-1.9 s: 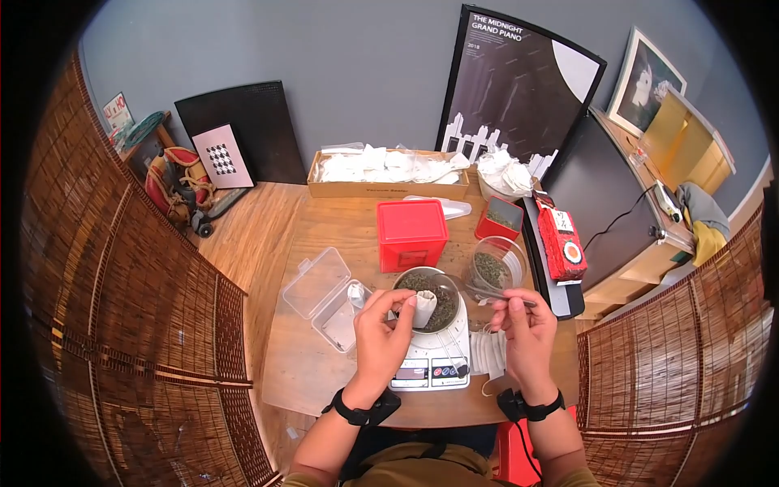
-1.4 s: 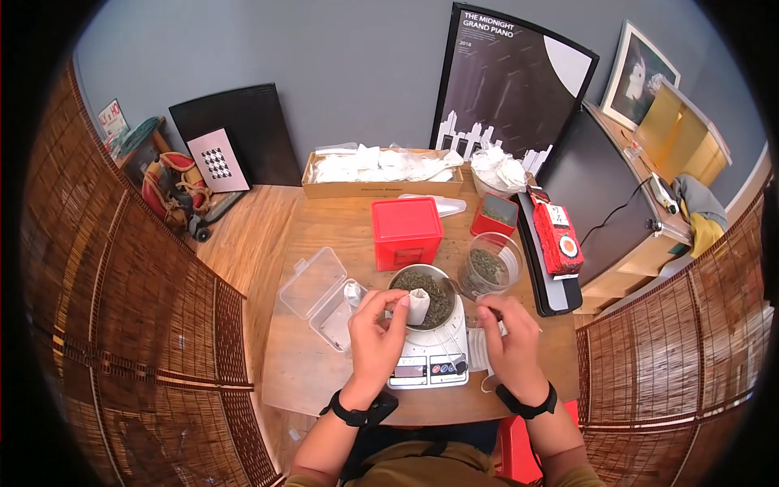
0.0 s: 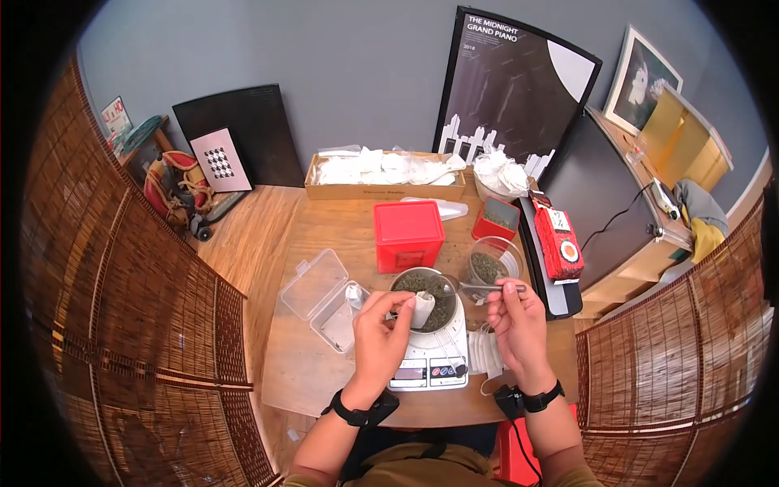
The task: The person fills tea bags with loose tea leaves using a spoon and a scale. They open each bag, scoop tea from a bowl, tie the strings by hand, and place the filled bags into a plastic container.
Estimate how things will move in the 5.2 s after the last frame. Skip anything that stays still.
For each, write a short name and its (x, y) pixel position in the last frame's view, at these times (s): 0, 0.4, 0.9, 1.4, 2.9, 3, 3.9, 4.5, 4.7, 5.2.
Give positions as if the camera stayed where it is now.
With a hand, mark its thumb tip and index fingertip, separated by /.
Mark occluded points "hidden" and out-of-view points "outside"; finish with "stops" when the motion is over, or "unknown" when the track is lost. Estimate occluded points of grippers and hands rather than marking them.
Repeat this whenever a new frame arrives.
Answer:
right hand: (512, 284)/(499, 283) (502, 293)/(490, 289) (480, 304)/(473, 297) (496, 294)/(485, 294) (500, 298)/(491, 291) (499, 302)/(490, 296) (504, 303)/(493, 297) (511, 297)/(499, 291) (495, 302)/(488, 295) (491, 299)/(481, 298)

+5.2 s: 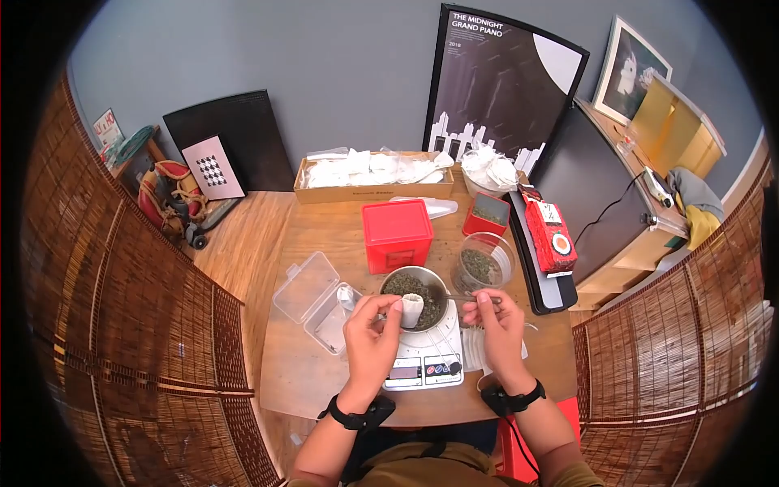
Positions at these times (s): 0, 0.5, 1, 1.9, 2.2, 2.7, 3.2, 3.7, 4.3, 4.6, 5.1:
right hand: (481, 295)/(472, 294) (495, 288)/(484, 287) (497, 280)/(486, 279) (495, 300)/(485, 293) (494, 305)/(485, 297) (470, 308)/(467, 304) (493, 292)/(483, 291) (502, 282)/(491, 282) (490, 288)/(480, 283) (487, 301)/(477, 294) (488, 316)/(481, 305)

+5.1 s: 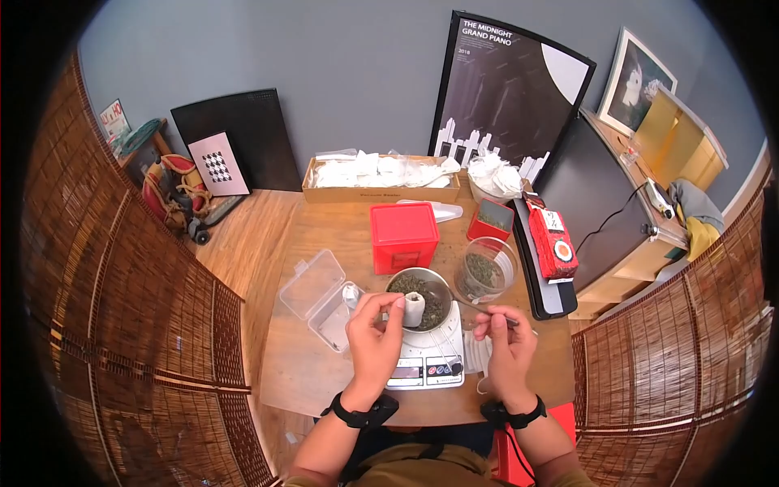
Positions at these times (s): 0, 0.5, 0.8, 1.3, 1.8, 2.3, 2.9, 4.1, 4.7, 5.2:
metal spoon: (475, 306) (465, 300) (467, 299) (473, 289) (465, 289) (474, 294) (469, 311) (444, 319) stops
white drawstring tea bag: (413, 309) (414, 310) (413, 309) (416, 308) (416, 310) (416, 309) (412, 310) (425, 311) (402, 325) (343, 307)
left hand: (405, 303)/(406, 298) (402, 305)/(403, 301) (401, 304)/(402, 299) (404, 303)/(405, 298) (407, 302)/(407, 297) (405, 303)/(407, 297) (405, 305)/(407, 300) (396, 302)/(400, 299) (378, 335)/(376, 323) (347, 351)/(340, 344)
right hand: (491, 318)/(485, 307) (477, 304)/(470, 299) (491, 296)/(479, 296) (504, 287)/(492, 286) (499, 287)/(486, 285) (493, 306)/(483, 297) (485, 322)/(477, 310) (444, 339)/(454, 308) (393, 327)/(390, 316) (333, 302)/(343, 296)

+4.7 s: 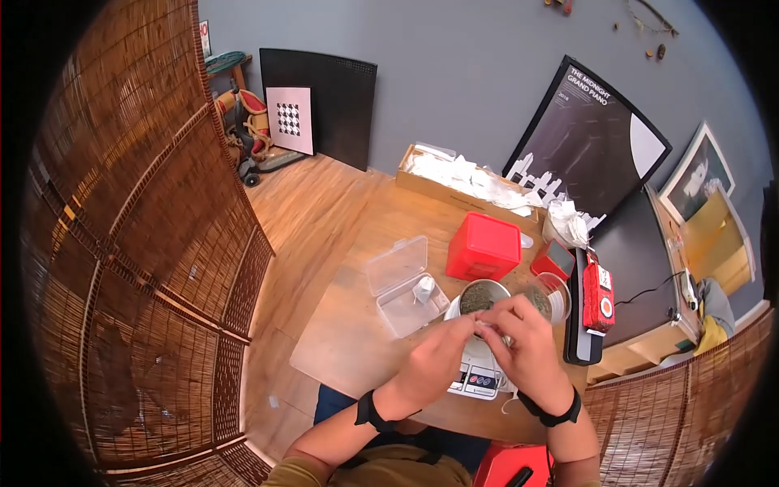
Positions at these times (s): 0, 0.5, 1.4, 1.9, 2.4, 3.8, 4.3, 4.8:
white drawstring tea bag: (480, 329) (413, 296) stops
white drawstring tea bag: hidden hidden hidden (552, 381) (546, 399) (500, 405) (504, 391) (477, 325)
left hand: (463, 331)/(471, 319) (414, 338)/(409, 330) (415, 342)/(412, 329) (469, 377)/(473, 360) (498, 438)/(502, 424) (490, 397)/(495, 390) (484, 388)/(492, 375) (460, 335)/(459, 326)
right hand: (482, 327)/(484, 317) (414, 288)/(424, 286) (423, 283)/(442, 284) (558, 377)/(562, 373) (545, 418)/(548, 416) (505, 413)/(513, 404) (494, 411)/(525, 395) (508, 360)/(519, 340)

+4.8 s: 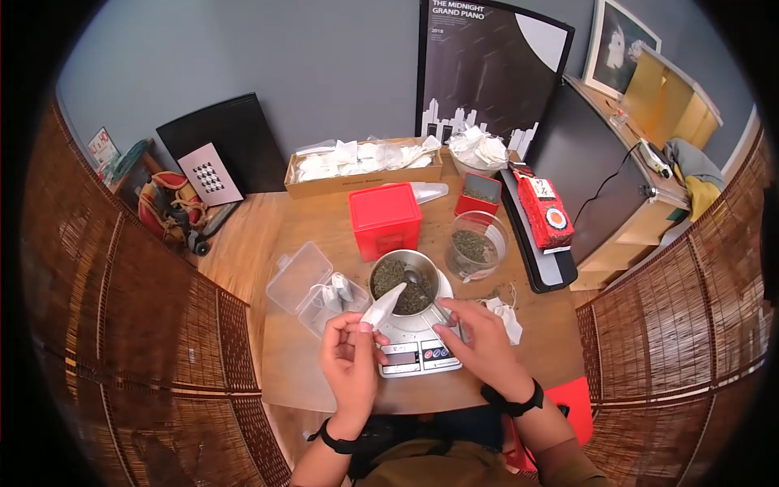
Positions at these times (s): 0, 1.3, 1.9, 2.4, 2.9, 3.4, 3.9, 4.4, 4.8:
metal spoon: (427, 298) (432, 313) (451, 288) (448, 307) (455, 286) (451, 283) (456, 284) (460, 282) (468, 279)
white drawstring tea bag: (383, 307) (386, 287) (390, 281) (390, 280) (390, 282) (393, 301) (398, 302) (403, 295) (409, 293)
left hand: (365, 325)/(362, 316) (366, 303)/(365, 296) (370, 294)/(368, 289) (371, 292)/(369, 288) (372, 288)/(368, 283) (383, 298)/(382, 293) (391, 296)/(390, 288) (398, 288)/(396, 281) (404, 283)/(399, 274)
right hand: (442, 327)/(445, 302) (453, 342)/(450, 327) (463, 303)/(462, 289) (456, 321)/(455, 312) (469, 294)/(470, 285) (459, 290)/(459, 282) (475, 274)/(465, 279) (490, 270)/(477, 277) (500, 267)/(486, 275)

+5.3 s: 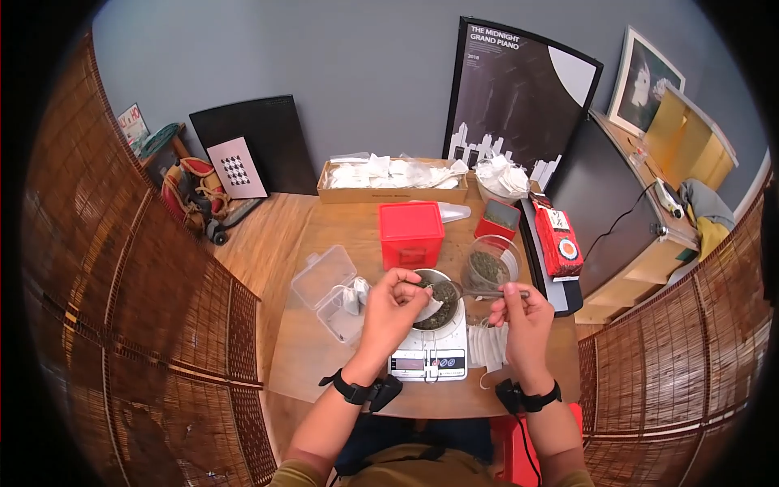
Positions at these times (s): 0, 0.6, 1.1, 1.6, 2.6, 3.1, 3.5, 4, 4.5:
metal spoon: (480, 292) (463, 298) (456, 294) (469, 298) (470, 290) (463, 297) (469, 297) (477, 292) (468, 286)
white drawstring tea bag: (427, 306) (421, 301) (412, 298) (414, 299) (418, 303) (408, 290) (410, 298) stops
left hand: (428, 291)/(419, 282) (418, 290)/(409, 279) (406, 290)/(396, 279) (407, 294)/(398, 281) (415, 288)/(405, 277) (402, 283)/(392, 276) (403, 289)/(392, 281) (406, 290)/(396, 281) (411, 287)/(399, 277)
right hand: (510, 285)/(498, 289) (483, 304)/(481, 300) (472, 298)/(469, 294) (495, 288)/(483, 293) (498, 284)/(488, 284) (479, 299)/(475, 295) (487, 292)/(478, 295) (508, 281)/(495, 288) (499, 282)/(486, 283)

